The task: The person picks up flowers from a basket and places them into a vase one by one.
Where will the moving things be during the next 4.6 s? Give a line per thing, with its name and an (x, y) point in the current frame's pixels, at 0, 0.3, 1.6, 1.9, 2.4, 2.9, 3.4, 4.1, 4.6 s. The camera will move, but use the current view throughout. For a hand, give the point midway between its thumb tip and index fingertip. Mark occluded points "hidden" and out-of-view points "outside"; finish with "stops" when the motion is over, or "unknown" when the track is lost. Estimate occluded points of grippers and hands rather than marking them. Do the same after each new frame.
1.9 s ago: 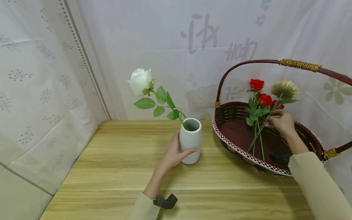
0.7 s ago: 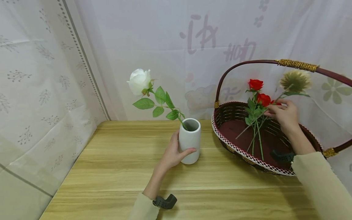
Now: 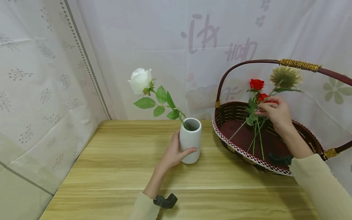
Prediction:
pale yellow flower: (272, 93) (268, 93) (250, 91) (247, 89) (242, 80) (237, 72) (231, 60) (226, 46) (220, 47)
right hand: (259, 101) (255, 103) (237, 103) (234, 102) (230, 98) (226, 91) (220, 79) (214, 67) (207, 68)

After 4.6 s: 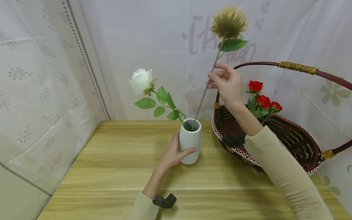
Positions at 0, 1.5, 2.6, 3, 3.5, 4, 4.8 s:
pale yellow flower: (221, 48) (194, 73) (183, 82) (181, 86) (180, 88) (179, 91) (179, 94)
right hand: (207, 69) (189, 91) (182, 104) (182, 107) (181, 109) (181, 112) (183, 117)

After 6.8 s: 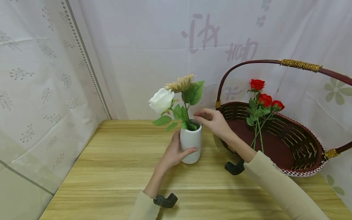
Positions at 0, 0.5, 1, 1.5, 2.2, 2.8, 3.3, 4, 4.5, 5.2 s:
right hand: (190, 117) (196, 120) (202, 121) (209, 120) (228, 115) (242, 112) (251, 111) (261, 112) (259, 118) (256, 122)

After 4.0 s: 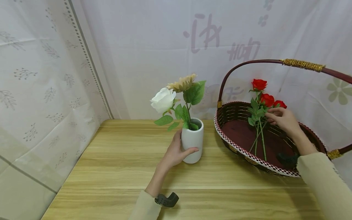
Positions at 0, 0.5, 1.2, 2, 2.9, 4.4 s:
single long-stemmed red rose: (258, 106) (258, 106) (258, 106) (258, 106) (260, 104) (276, 92)
right hand: (263, 112) (260, 118) (258, 123) (257, 122) (258, 118) (270, 102)

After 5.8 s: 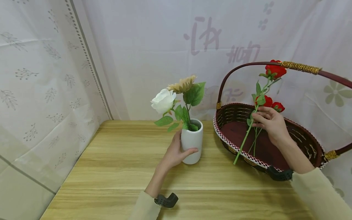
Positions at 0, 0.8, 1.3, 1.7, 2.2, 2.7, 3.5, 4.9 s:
single long-stemmed red rose: (260, 101) (248, 108) (244, 110) (239, 111) (233, 108) (230, 98) (231, 78) (235, 60)
right hand: (252, 112) (243, 117) (239, 121) (233, 123) (227, 121) (225, 111) (226, 90) (226, 71)

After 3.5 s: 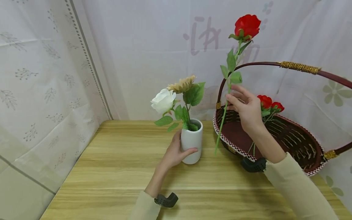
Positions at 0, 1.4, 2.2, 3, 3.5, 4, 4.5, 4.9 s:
single long-stemmed red rose: (230, 78) (235, 60) (225, 66) (213, 80) (209, 84) (207, 86) (203, 88) (200, 89)
right hand: (225, 90) (226, 71) (215, 81) (206, 93) (201, 99) (199, 102) (195, 107) (193, 111)

